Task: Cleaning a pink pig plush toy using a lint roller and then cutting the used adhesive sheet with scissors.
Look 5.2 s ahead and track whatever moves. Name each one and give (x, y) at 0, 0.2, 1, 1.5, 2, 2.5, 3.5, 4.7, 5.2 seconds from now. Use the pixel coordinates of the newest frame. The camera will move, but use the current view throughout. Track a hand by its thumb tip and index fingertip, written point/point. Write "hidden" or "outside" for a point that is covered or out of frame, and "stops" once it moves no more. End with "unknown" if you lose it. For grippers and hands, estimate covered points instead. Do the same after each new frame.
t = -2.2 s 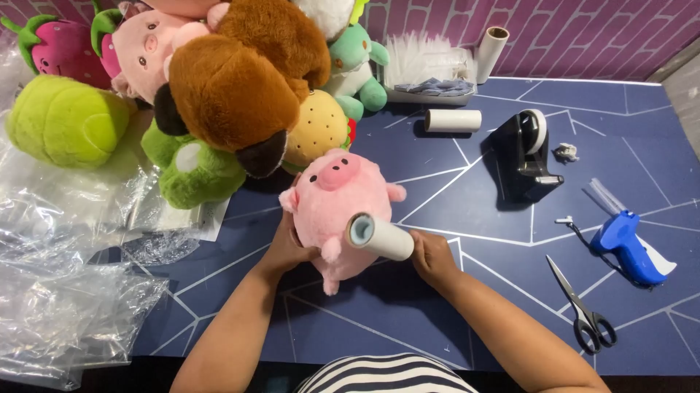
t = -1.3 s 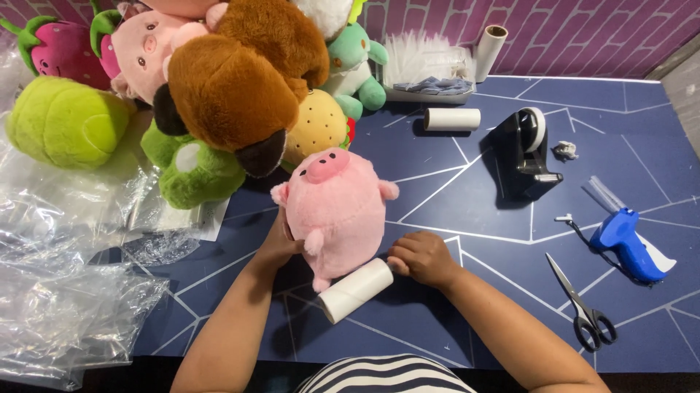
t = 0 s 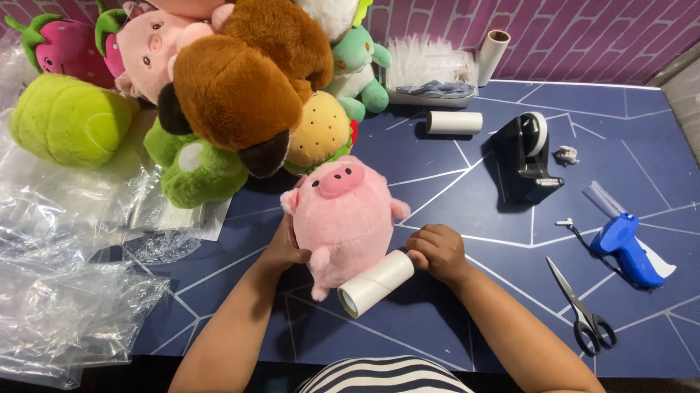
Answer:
pink winking pig plush toy: (342, 222) (343, 220) (342, 215) (343, 215) (346, 216) (344, 217) (349, 218) (357, 222) (355, 227)
lint roller with pale blue handle: (376, 283) (394, 253) (376, 265) (385, 257) (395, 262) (372, 281) (420, 210) (405, 253) (421, 256)
left hand: (323, 254)/(308, 173) (331, 262)/(311, 177) (330, 256)/(305, 179) (335, 258)/(309, 180) (333, 267)/(302, 182) (331, 262)/(301, 177) (343, 266)/(309, 192) (348, 272)/(319, 205) (371, 273)/(383, 213)
right hand: (410, 253)/(409, 250) (431, 235)/(418, 238) (404, 239)/(405, 242) (418, 232)/(411, 240) (427, 234)/(412, 241) (399, 242)/(404, 248) (450, 217)/(432, 240) (448, 237)/(428, 244) (456, 234)/(435, 241)

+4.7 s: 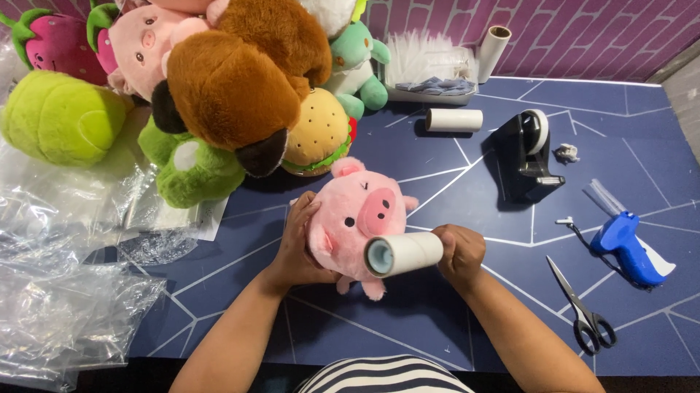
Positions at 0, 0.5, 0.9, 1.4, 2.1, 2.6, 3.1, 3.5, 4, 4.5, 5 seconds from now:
pink winking pig plush toy: (355, 222) (354, 228) (349, 228) (350, 235) (355, 233) (363, 238) (366, 210) (365, 210) (355, 212) (365, 216) (365, 215)
lint roller with pale blue handle: (405, 253) (421, 256) (381, 285) (414, 207) (415, 199) (421, 183) (429, 196) (427, 195) (431, 218) (422, 200) (413, 240)
left hand: (347, 272)/(317, 205) (371, 274)/(382, 213) (330, 283)/(308, 197) (343, 286)/(321, 221) (346, 274)/(329, 218) (346, 279)/(334, 222) (336, 246)/(331, 201) (376, 258)/(330, 190) (356, 252)/(316, 193) (364, 264)/(338, 205) (363, 265)/(344, 217)
right hand: (448, 236)/(427, 244) (456, 234)/(434, 240) (411, 250)/(406, 249) (442, 212)/(430, 244) (447, 208)/(432, 243) (448, 198)/(435, 237) (447, 207)/(432, 242) (444, 207)/(429, 244) (463, 218)/(445, 240) (468, 204)/(453, 232) (460, 221)/(443, 239)

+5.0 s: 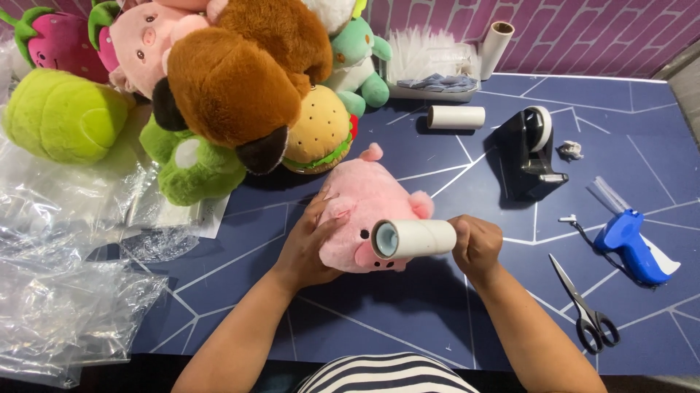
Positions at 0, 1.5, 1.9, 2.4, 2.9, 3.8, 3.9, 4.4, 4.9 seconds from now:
pink winking pig plush toy: (366, 213) (365, 214) (376, 223) (375, 222) (373, 222) (358, 213) stops
lint roller with pale blue handle: (415, 238) (496, 156) (473, 166) (475, 168) (461, 170) (420, 209) (410, 207) (454, 167) (415, 176)
left hand: (364, 264)/(345, 215) (356, 260)/(332, 197) (365, 267)/(355, 219) (364, 263)/(352, 214) (365, 265)/(350, 211) (355, 259)/(322, 196) (355, 258)/(322, 195) (355, 258)/(321, 196) (353, 258)/(313, 195)
right hand: (462, 220)/(444, 237) (487, 203)/(459, 207) (424, 226)/(435, 210) (430, 223)/(430, 204) (427, 221)/(427, 226) (446, 233)/(437, 221) (439, 231)/(433, 216) (460, 208)/(444, 207) (429, 216)/(416, 210)

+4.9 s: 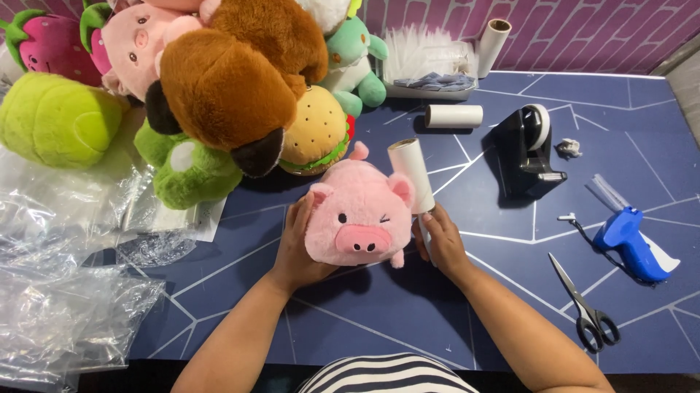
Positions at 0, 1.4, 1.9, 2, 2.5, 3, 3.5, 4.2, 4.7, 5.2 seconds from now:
left hand: (351, 259)/(310, 196) (338, 256)/(303, 190) stops
right hand: (428, 215)/(414, 210) (423, 213)/(407, 224) (421, 210)/(407, 230) (425, 210)/(409, 226) (425, 212)/(408, 216) (421, 212)/(405, 217) (418, 210)/(407, 233) (419, 209)/(410, 232) (423, 216)/(407, 229) (437, 215)/(419, 223)

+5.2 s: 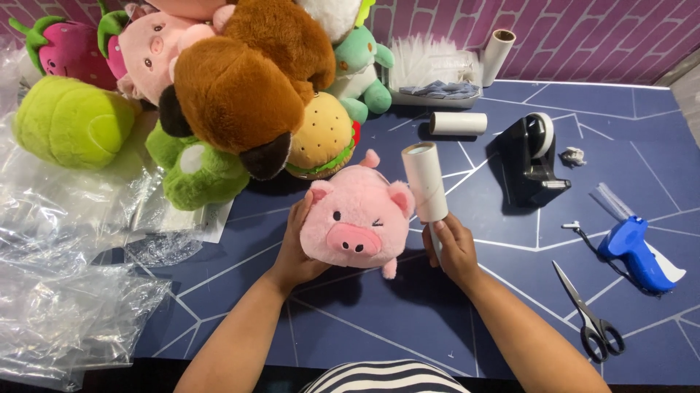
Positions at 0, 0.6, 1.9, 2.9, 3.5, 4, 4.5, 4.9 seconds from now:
pink winking pig plush toy: (354, 216) (359, 221) (370, 239) (370, 238) stops
lint roller with pale blue handle: (425, 182) (418, 175) (437, 175) (428, 177) (413, 194) (423, 215) (410, 188) (428, 209)
left hand: (339, 259)/(307, 193) (338, 261)/(316, 202) (343, 276)/(344, 237) (343, 274)/(343, 235) (343, 275)/(342, 235) (343, 274)/(339, 228) stops
right hand: (440, 220)/(422, 228) (443, 211)/(436, 219) (472, 206)/(456, 200) (462, 204)/(451, 215) (448, 213)/(436, 214) (459, 226)/(443, 226) (443, 211)/(434, 210) (460, 224)/(445, 223)

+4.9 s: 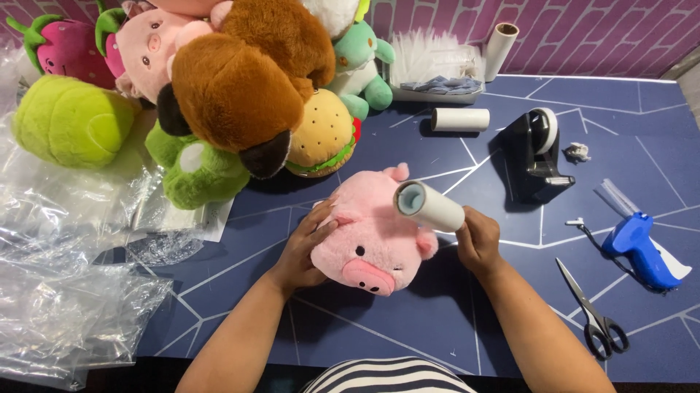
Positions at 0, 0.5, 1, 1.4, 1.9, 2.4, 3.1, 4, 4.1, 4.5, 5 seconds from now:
pink winking pig plush toy: (367, 231) (368, 232) (367, 231) (365, 225) (362, 218) (377, 207) (378, 213) (377, 216) (377, 216) (375, 212) (373, 211)
lint roller with pale blue handle: (429, 206) (410, 181) (416, 201) (413, 170) (409, 180) (444, 170) (439, 175) (436, 174) (437, 173) (449, 170) (439, 168)
left hand: (345, 270)/(338, 222) (344, 273)/(339, 224) (343, 270)/(336, 221) (344, 263)/(330, 212) (337, 252)/(321, 202) (332, 232)/(330, 209) (337, 237)/(330, 246) (344, 248)/(332, 254) (344, 248)/(331, 252) (345, 243)/(329, 251) (341, 241)/(328, 252)
right hand: (462, 221)/(446, 220) (443, 208)/(436, 202) (448, 219)/(437, 228) (448, 204)/(437, 200) (434, 211)/(425, 226) (436, 218)/(430, 198) (424, 233)/(426, 206) (424, 229)/(427, 211) (426, 228)/(429, 209) (446, 214)/(433, 212) (443, 212)/(431, 212)

